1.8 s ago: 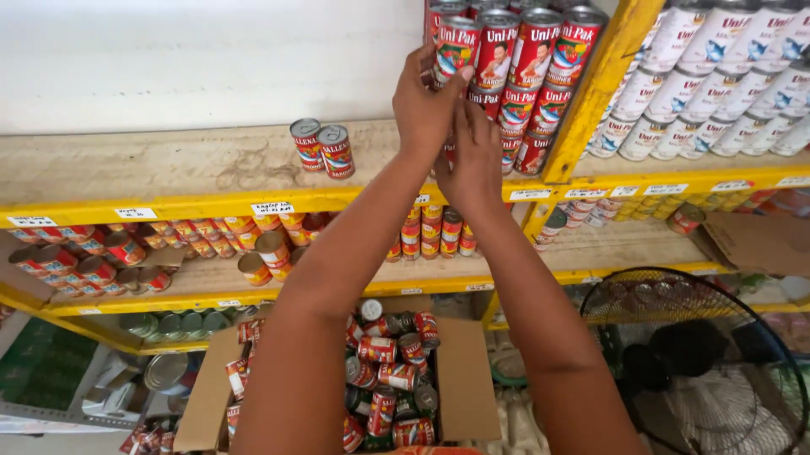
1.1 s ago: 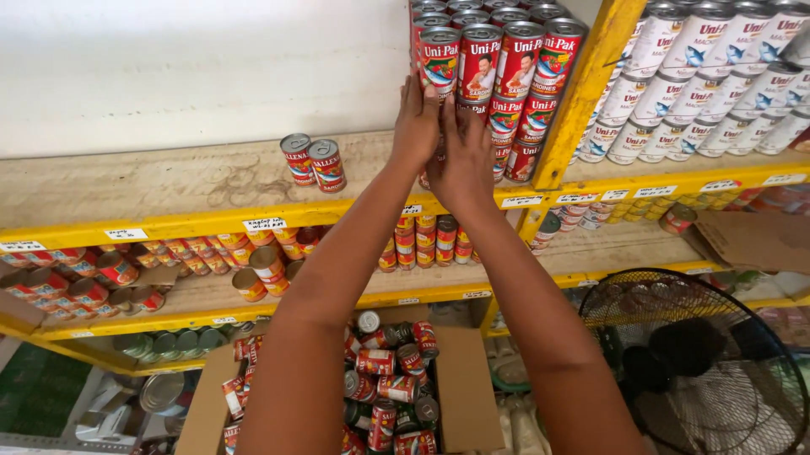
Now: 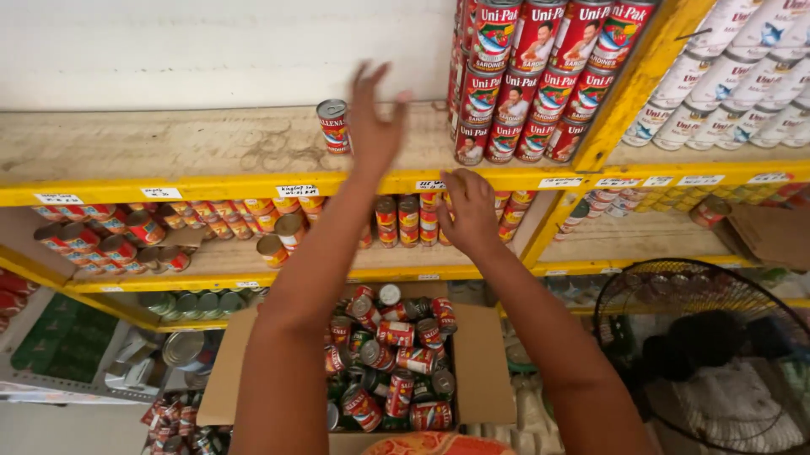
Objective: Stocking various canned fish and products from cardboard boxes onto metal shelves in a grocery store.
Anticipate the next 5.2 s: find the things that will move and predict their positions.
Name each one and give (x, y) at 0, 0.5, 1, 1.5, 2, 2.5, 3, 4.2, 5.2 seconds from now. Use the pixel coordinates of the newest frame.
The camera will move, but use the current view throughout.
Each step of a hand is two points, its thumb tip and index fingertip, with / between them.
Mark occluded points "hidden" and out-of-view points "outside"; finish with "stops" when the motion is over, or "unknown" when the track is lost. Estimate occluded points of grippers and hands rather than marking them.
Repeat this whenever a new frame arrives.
pair of red Sallenas cans: (339, 128) (367, 122) (438, 93) hidden hidden hidden hidden hidden hidden
black electric fan: (702, 351) (702, 351) (702, 351) (702, 351) (702, 351) (702, 351) (702, 351) (743, 417) (774, 417)
green tub with red lid and orange handle: hidden hidden (631, 396) (631, 396) (631, 396) (631, 396) (631, 396) (613, 405) (624, 403)
left hand: (406, 95)/(384, 64) (393, 154)/(371, 103) (446, 120)/(435, 79) (575, 324)/(585, 296) (556, 425)/(554, 391) outside outside (645, 433)/(632, 429) (643, 444)/(639, 432)
right hand: (441, 198)/(448, 169) (441, 198)/(453, 176) (441, 207)/(455, 189) outside outside outside outside (718, 426)/(711, 401) (739, 418)/(725, 396)

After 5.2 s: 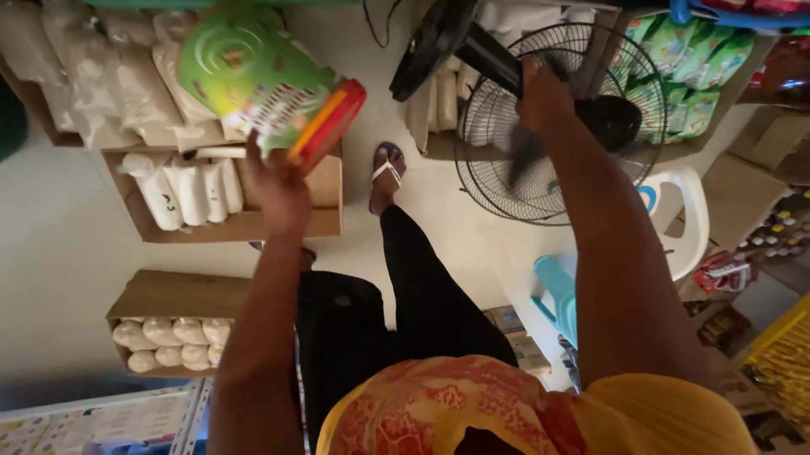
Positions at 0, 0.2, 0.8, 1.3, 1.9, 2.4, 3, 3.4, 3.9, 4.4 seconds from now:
black electric fan: (570, 111) (578, 112) (579, 156) (549, 208) (613, 219) (646, 204) (587, 188) (506, 172) (485, 167) (481, 145)
green tub with red lid and orange handle: (268, 86) (241, 86) (92, 167) (78, 318) (248, 247) (346, 92) (253, 171) stops
left hand: (289, 166)/(285, 146) (236, 164)/(219, 140) (110, 160)/(124, 163) (178, 285)/(184, 276) (318, 222)/(324, 210) (379, 73)/(379, 63) (278, 160)/(276, 156) (247, 293)/(242, 287) (277, 332)/(274, 324) (300, 346)/(299, 340)
right hand: (521, 103)/(529, 60) (529, 111)/(531, 67) (521, 157)/(527, 107) (494, 176)/(514, 142) (570, 187)/(588, 169) (596, 148)/(607, 128) (526, 141)/(533, 140) (444, 139)/(455, 148) (425, 145)/(443, 156) (407, 118)/(422, 129)

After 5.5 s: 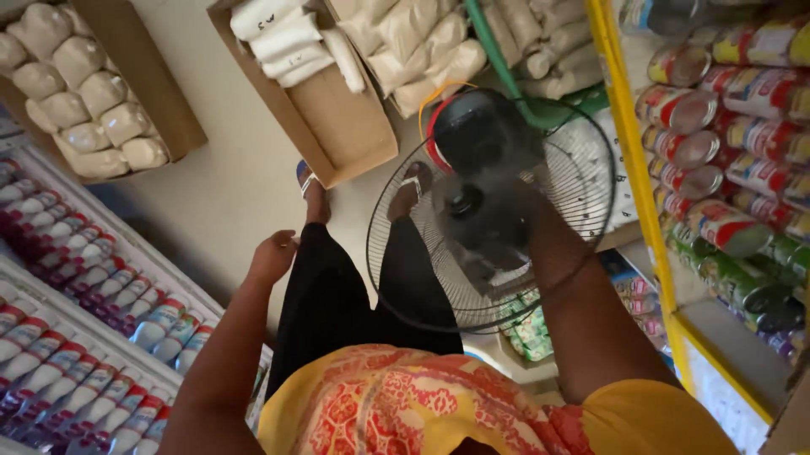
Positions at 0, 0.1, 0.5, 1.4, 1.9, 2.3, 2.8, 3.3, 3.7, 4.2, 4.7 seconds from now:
black electric fan: (487, 209) (491, 208) (490, 223) (490, 227) (494, 224) (495, 218) (503, 206) (502, 258) stops
left hand: (298, 239)/(293, 233) (294, 238)/(290, 233) (305, 239)/(300, 233) (317, 238)/(314, 232) (321, 236)/(318, 229) (321, 234)/(317, 232) (300, 230)/(297, 222) (176, 220)/(176, 200) (59, 252)/(57, 230) (89, 271)/(89, 255) (34, 252)/(32, 233)
right hand: (477, 190)/(475, 185) (472, 196)/(470, 192) (464, 208)/(463, 210) (472, 195)/(466, 200) (476, 198)/(467, 196) (485, 227)/(472, 200) (631, 215)/(618, 205) (488, 309)/(560, 305) (480, 311)/(551, 311) (486, 316)/(544, 302) (535, 325)/(596, 326)

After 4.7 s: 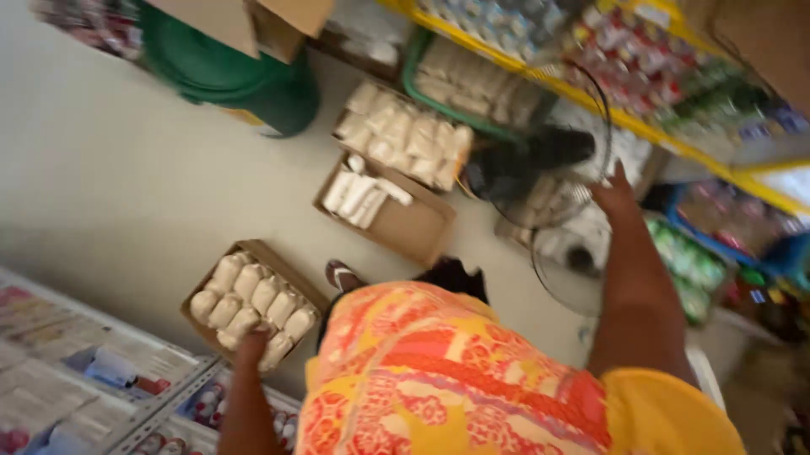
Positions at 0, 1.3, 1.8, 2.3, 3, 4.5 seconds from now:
left hand: (278, 320)/(270, 318) (212, 335)/(206, 332) (186, 278)/(186, 274) (92, 80)/(96, 79) outside outside
right hand: (590, 183)/(624, 158) (507, 182)/(536, 187) (393, 114)/(407, 121) outside outside outside

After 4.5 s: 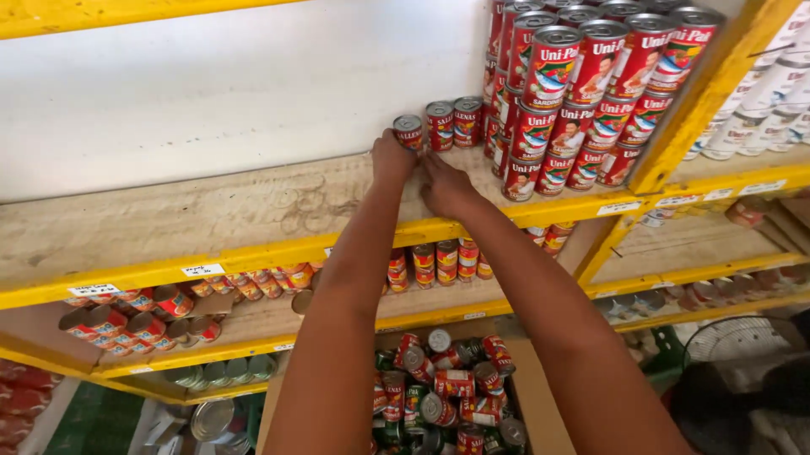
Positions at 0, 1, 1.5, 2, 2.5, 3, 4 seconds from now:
red Sallenas can: hidden hidden hidden outside (414, 449) (420, 434) (377, 147)
right hand: (425, 188)/(424, 153) (445, 152)/(459, 134) (447, 160)/(458, 132) (458, 286)/(457, 270) (426, 452)/(427, 434) (422, 443)/(429, 415) (396, 192)/(387, 171)

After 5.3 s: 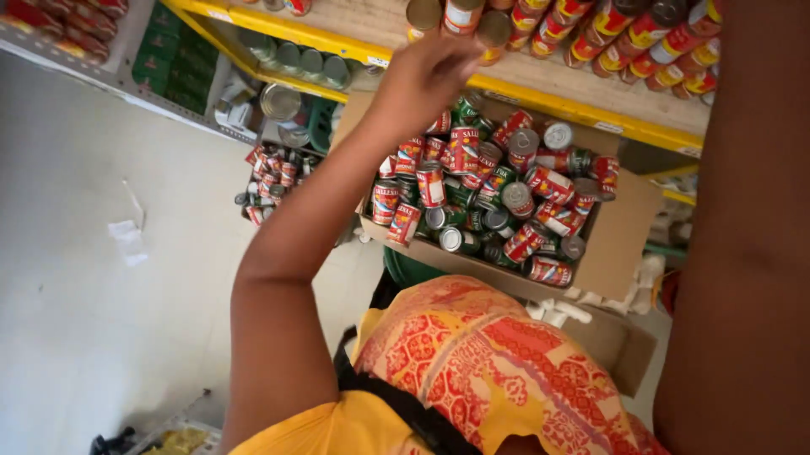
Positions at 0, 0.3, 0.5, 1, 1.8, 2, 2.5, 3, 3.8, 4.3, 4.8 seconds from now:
red Sallenas can: (524, 241) (524, 241) (524, 241) (491, 234) (443, 222) (447, 244) (415, 219) (413, 202) (465, 165) (619, 59) outside
red Sallenas can: hidden hidden hidden hidden hidden hidden hidden hidden (550, 222) (651, 148) outside
left hand: (473, 64)/(476, 44) (414, 160)/(413, 147) (418, 177)/(418, 152) (415, 179)/(412, 158) (446, 252)/(449, 236) (461, 261)/(456, 223) (438, 219)/(433, 202) (392, 185)/(398, 168) (439, 154)/(440, 135) (534, 48)/outside outside

